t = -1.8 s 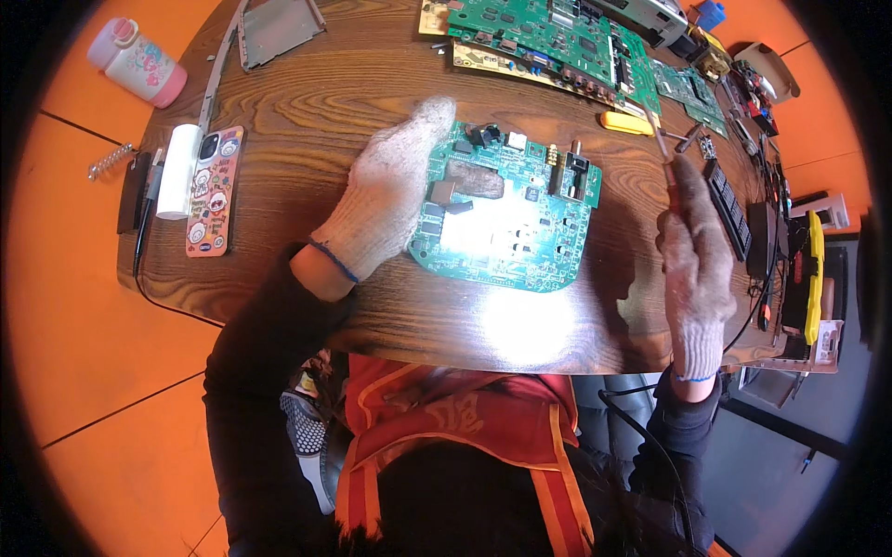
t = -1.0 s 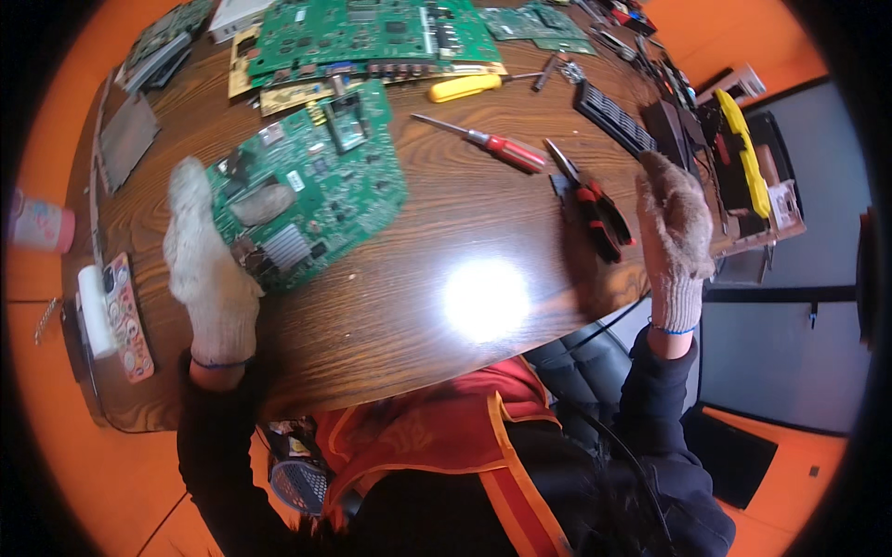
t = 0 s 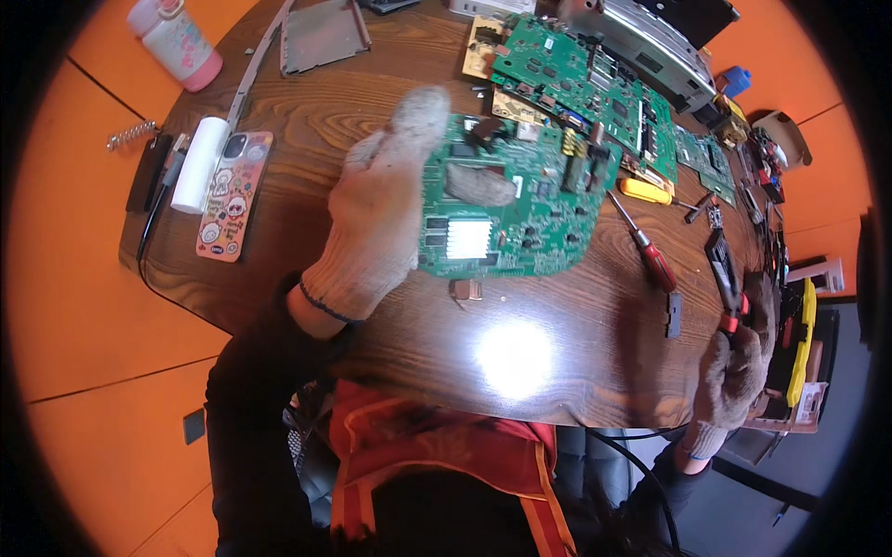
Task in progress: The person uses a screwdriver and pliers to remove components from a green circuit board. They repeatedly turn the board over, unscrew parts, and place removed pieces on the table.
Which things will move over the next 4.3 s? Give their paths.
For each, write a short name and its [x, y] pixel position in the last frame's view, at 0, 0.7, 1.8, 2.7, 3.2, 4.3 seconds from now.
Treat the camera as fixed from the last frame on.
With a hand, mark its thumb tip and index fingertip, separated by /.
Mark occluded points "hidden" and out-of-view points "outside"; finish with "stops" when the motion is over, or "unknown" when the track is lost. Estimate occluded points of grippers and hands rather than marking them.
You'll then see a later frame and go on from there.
green circuit board with rectangular cutout: [513, 199] [496, 251] [509, 293] [502, 300] [487, 338] [488, 324]
red and black needle-nose pliers: [732, 295] [610, 193] [576, 235] [591, 226] [593, 293] [589, 254]
small black plastic connector: [486, 132] [516, 181] [534, 232] [520, 232] [547, 281] [527, 246]
left hand: [421, 98]/[472, 146] [471, 130]/[499, 177] [501, 168]/[527, 214] [485, 221]/[504, 192] [497, 244]/[520, 247] [493, 240]/[506, 225]
right hand: [721, 330]/[728, 312] [647, 222]/[660, 205] [598, 265]/[603, 256] [597, 243]/[610, 178] [602, 304]/[616, 279] [591, 276]/[583, 230]

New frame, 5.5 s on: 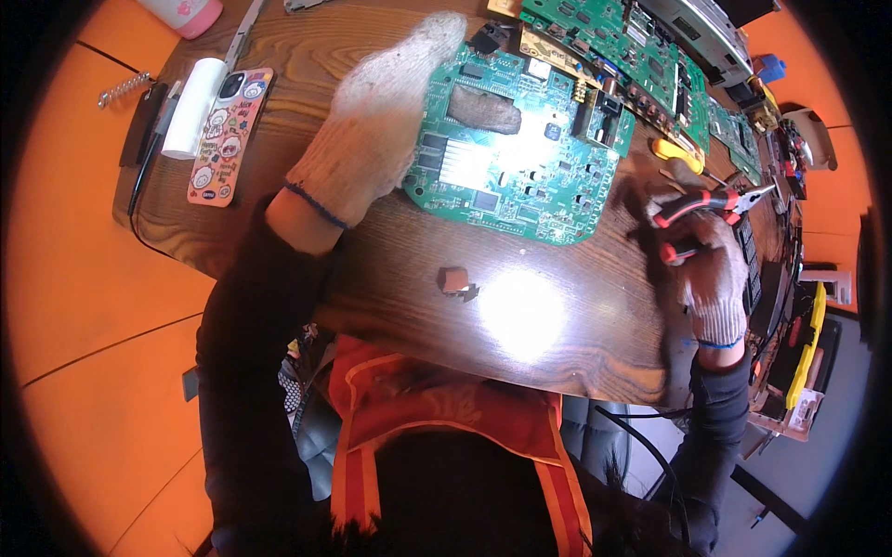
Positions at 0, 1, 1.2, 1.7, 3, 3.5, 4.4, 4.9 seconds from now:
green circuit board with rectangular cutout: [519, 150] [559, 180] [559, 181] [575, 189] [523, 236] [502, 267] [484, 298] [499, 302]
red and black needle-nose pliers: [718, 206] [607, 262] [614, 270] [603, 279] [638, 149] [604, 170] [600, 256] [608, 266]
small black plastic connector: [489, 39] [570, 126] [569, 130] [531, 173] [527, 172] [516, 214] [523, 220] [547, 193]
left hand: [476, 87]/[469, 63] [512, 74]/[526, 106] [516, 87]/[535, 106] [522, 94]/[531, 109] [503, 121]/[529, 111] [501, 177]/[535, 150] [507, 203]/[523, 189] [517, 170]/[531, 173]
right hand: [696, 215]/[677, 193] [658, 374]/[549, 263] [647, 404]/[576, 300] [599, 374]/[580, 316] [663, 136]/[648, 85] [629, 147]/[620, 111] [593, 296]/[577, 277] [604, 326]/[590, 319]

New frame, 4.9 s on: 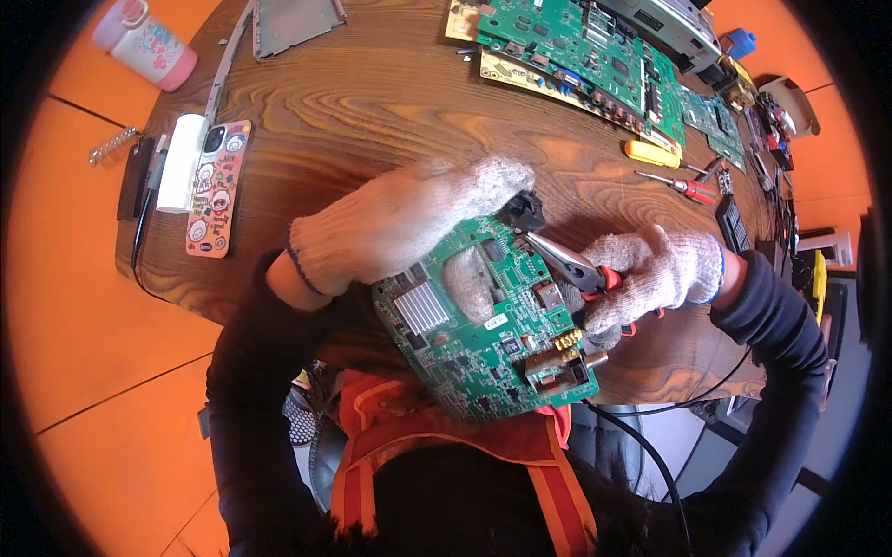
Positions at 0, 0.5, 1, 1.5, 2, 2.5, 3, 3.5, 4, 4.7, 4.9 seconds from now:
green circuit board with rectangular cutout: [485, 323] [539, 316] [527, 160] [496, 146] [495, 163] [488, 165] [427, 82] [415, 94] [431, 127] stops
red and black needle-nose pliers: [588, 276] [573, 194] [587, 307] [674, 275] [582, 104] [530, 82] [661, 129] [616, 288] [611, 291] [615, 303] [615, 303]
small black plastic connector: [523, 212] [602, 231] [602, 231] [602, 231] [602, 231] [602, 231] [602, 231] [602, 231] [602, 231] hidden hidden
left hand: [486, 196]/[504, 194] [467, 144]/[510, 123] [373, 45]/[427, 64] [372, 50]/[439, 78] [395, 59]/[449, 95] [394, 64]/[443, 92] [308, 40]/[355, 47] [344, 52]/[298, 57] [472, 292]/[467, 223] [310, 347]/[313, 312] [252, 408]/[251, 390]
right hand: [589, 336]/[577, 329] [584, 317]/[537, 271] [564, 277]/[549, 246] [629, 314]/[635, 256] [630, 127]/[598, 69] [576, 89]/[574, 64] [664, 165]/[655, 118] [599, 301]/[624, 242] [599, 292]/[629, 241] [615, 286]/[625, 244] [619, 283]/[632, 240]

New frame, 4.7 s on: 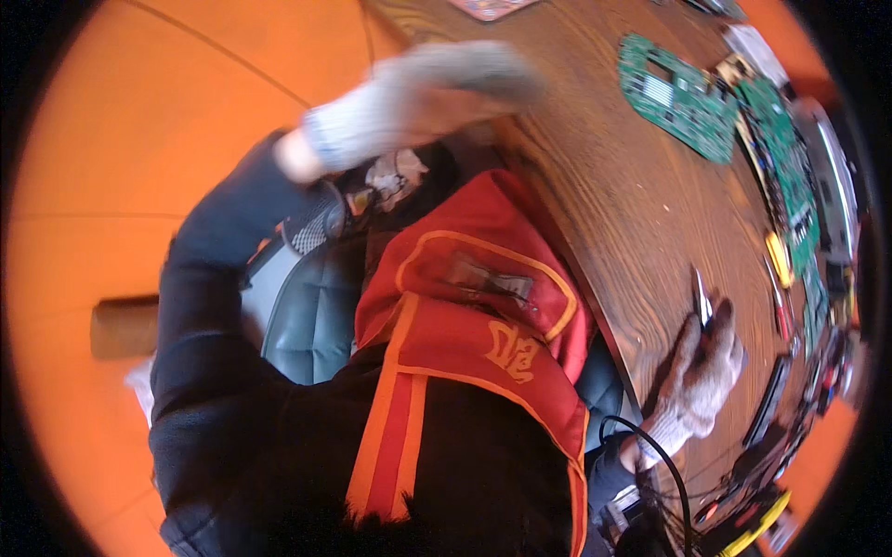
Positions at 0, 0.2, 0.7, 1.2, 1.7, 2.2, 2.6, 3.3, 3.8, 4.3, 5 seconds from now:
green circuit board with rectangular cutout: [679, 100] [679, 100] [679, 100] [679, 100] [686, 106] [740, 254] [818, 325] [821, 311] stops
large square green circuit board: [780, 160] [780, 160] [780, 160] [780, 160] [780, 160] [780, 160] [780, 160] [778, 157] [782, 161] [770, 175] [763, 182]
left hand: [482, 129]/[507, 113] [330, 160]/[339, 153] [343, 167]/[350, 153] [444, 95]/[442, 28] [639, 131]/[687, 57] [641, 279]/[780, 205] [662, 224]/[728, 145] [691, 148]/[703, 75] [692, 100]/[693, 58] [757, 113]/[724, 94] [741, 134]/[724, 128]
right hand: [696, 323]/[723, 299] [696, 327]/[727, 304] [702, 336]/[731, 312] [713, 363]/[744, 346] [711, 307]/[756, 289] [720, 320]/[720, 295] [810, 369]/[820, 363] [759, 216]/[787, 183] [778, 213]/[791, 190] [794, 242]/[789, 264] [783, 221]/[782, 240]

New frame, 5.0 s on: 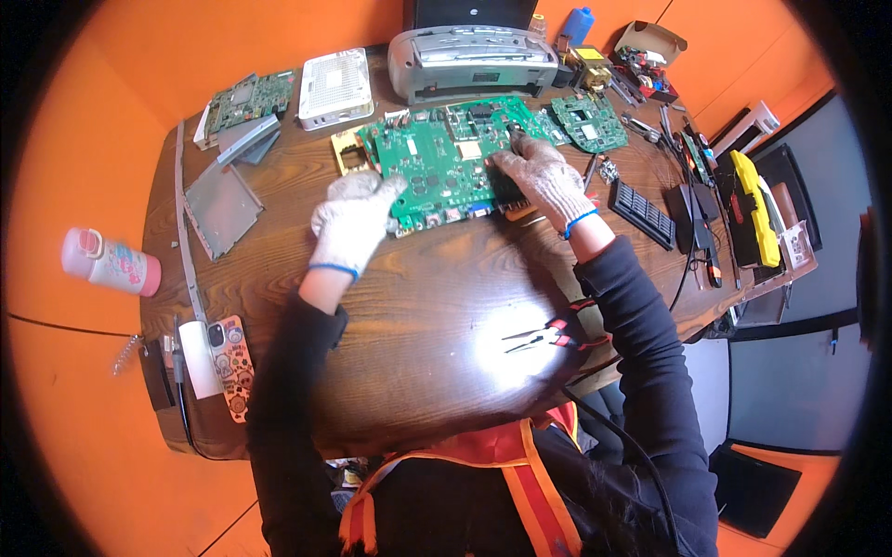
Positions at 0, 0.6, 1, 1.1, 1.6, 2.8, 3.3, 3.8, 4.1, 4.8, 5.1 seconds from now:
large square green circuit board: [453, 160] [446, 163] [436, 173] [432, 176] [435, 175] [422, 184] [541, 123] [625, 141] [518, 260] [413, 346] [410, 348]
large green circuit board with blue VGA port: [457, 209] [457, 184] stops
left hand: [403, 184]/[393, 191] [397, 192]/[385, 203] [375, 190]/[372, 182] [370, 200]/[365, 186] [363, 199]/[355, 204] [350, 198]/[366, 231] [337, 222]/[347, 219] [374, 264]/[357, 262] [306, 213]/[319, 241] [352, 359]/[356, 353] [344, 350]/[343, 349]
right hand: [496, 157]/[510, 151] [523, 140]/[513, 124] [501, 158]/[494, 137] [512, 192]/[505, 157] [505, 381]/[475, 346] [445, 213]/[405, 179] [554, 190]/[565, 145] [651, 231]/[665, 176] [572, 309]/[558, 274] [576, 343]/[560, 265] [575, 333]/[583, 285]

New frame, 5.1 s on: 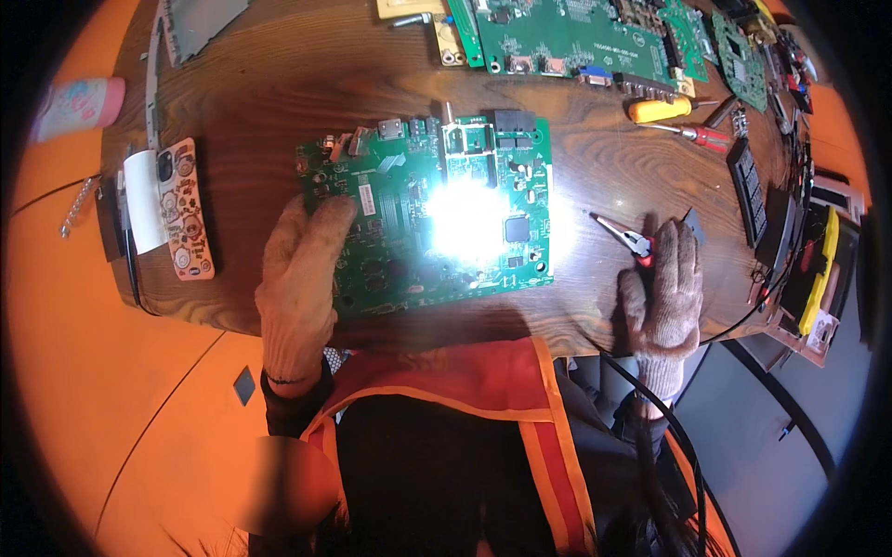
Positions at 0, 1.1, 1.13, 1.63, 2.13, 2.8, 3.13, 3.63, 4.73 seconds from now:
red-handled screwdriver: [693, 134] [693, 134] [693, 134] [693, 134] [693, 134] [685, 156] [739, 127] [612, 113] [569, 128]
large square green circuit board: [425, 212] [429, 212] [429, 212] [453, 227] [448, 224] [482, 237] [511, 239] [517, 240] [516, 247]
left hand: [330, 198]/[333, 191] [351, 207]/[357, 205] [352, 206]/[357, 205] [367, 248]/[367, 226] [338, 234]/[332, 192] [423, 249]/[401, 211] [465, 257]/[412, 221] [493, 281]/[434, 218] [485, 277]/[419, 228]
right hand: [626, 273]/[664, 227] [649, 262]/[680, 224] [648, 263]/[679, 224] [650, 260]/[680, 223] [639, 250]/[674, 215] [710, 123]/[708, 131] [783, 120]/[774, 89] [636, 67]/[651, 18] [622, 91]/[594, 45]

